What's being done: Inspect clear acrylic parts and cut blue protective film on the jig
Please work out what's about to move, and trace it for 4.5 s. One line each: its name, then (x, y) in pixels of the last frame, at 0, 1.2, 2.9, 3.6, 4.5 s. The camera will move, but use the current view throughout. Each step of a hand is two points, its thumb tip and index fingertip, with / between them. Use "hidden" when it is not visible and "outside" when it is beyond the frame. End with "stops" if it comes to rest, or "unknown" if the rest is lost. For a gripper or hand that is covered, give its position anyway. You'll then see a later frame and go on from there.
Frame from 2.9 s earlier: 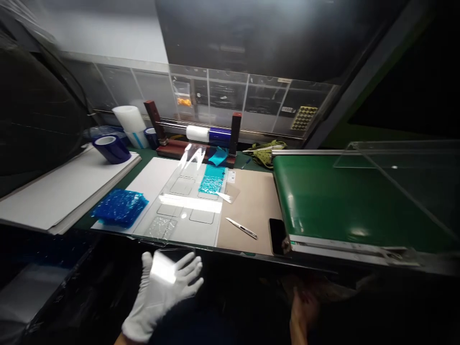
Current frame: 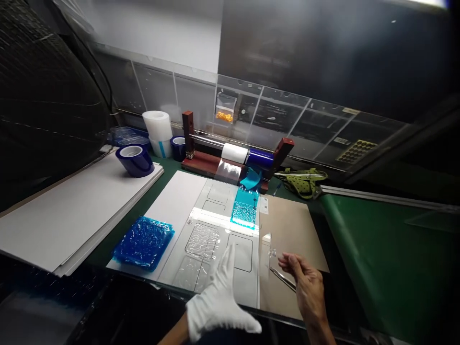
clear acrylic plate: hidden (276, 315) hidden outside outside
right hand: (289, 257)/(282, 257) outside unknown

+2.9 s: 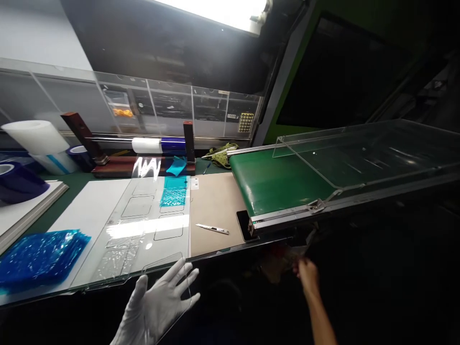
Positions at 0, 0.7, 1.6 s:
clear acrylic plate: hidden (134, 313) (181, 325)

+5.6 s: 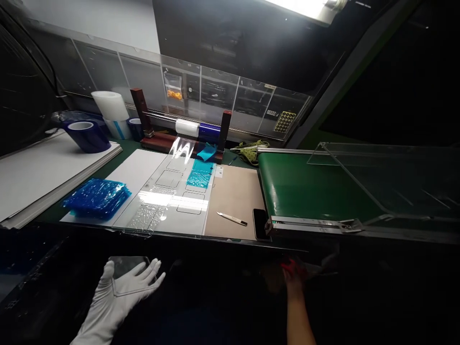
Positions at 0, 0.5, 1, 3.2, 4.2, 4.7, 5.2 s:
metal craft knife: (232, 218) (232, 218) (232, 218) (232, 218) (228, 219) (201, 211) (158, 211)
clear acrylic plate: (130, 274) (168, 247) (168, 228) (158, 199) stops
blue protective film strip: (200, 174) (200, 174) (200, 174) (198, 183) (190, 201) (190, 194) (190, 194)
left hand: (124, 259)/(146, 260) (181, 252)/(146, 225) (165, 221)/(151, 202) (145, 210)/(126, 210) (171, 231)/(169, 243) (122, 225)/(130, 221) (125, 216)/(134, 210)
right hand: (292, 258)/(290, 256) (202, 271)/(214, 246) (164, 244)/(173, 211) (198, 172)/(206, 172) (226, 215)/(227, 214) (195, 207)/(195, 210) (148, 202)/(148, 207)

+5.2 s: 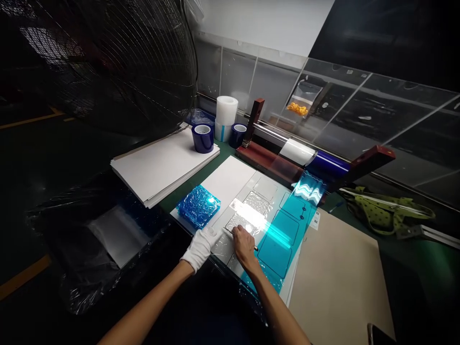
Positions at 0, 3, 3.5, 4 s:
metal craft knife: (236, 238) (257, 215) (274, 223) (272, 249)
left hand: (213, 238)/(221, 232) (234, 217)/(236, 211) unknown
right hand: (236, 233)/(233, 236) (254, 211)/(251, 214) (267, 220)/(264, 225) (274, 249)/(271, 252)

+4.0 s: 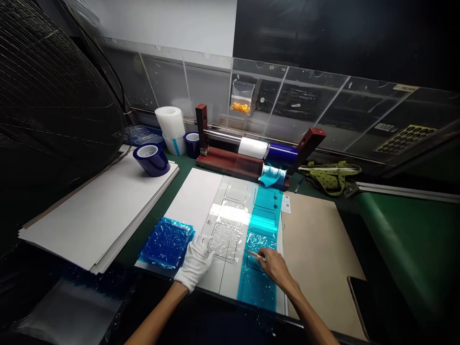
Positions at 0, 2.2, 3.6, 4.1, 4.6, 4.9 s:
metal craft knife: (257, 257) (288, 282) (314, 302) (305, 289) (296, 268) (282, 241)
left hand: (212, 249)/(213, 238) (248, 251)/(248, 244) (259, 326)/(254, 329) (144, 255)/(145, 251) (172, 250)/(159, 240) (254, 255)/(249, 237)
right hand: (260, 254)/(258, 258) (291, 280)/(285, 284) (318, 304)/(316, 306) (308, 294)/(305, 293) (299, 269)/(297, 271) (273, 237)/(273, 240)

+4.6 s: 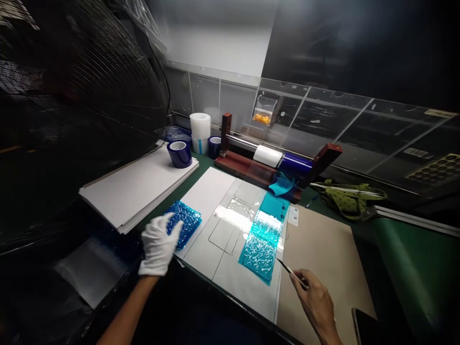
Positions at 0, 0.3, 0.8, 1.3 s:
metal craft knife: (292, 273) (282, 247) (280, 241) (294, 274)
left hand: (183, 223)/(174, 214) (253, 253)/(251, 236) (252, 251)/(250, 236) (261, 276)/(252, 242)
right hand: (294, 274)/(293, 278) (274, 240)/(274, 244) (270, 234)/(270, 240) (297, 273)/(295, 275)

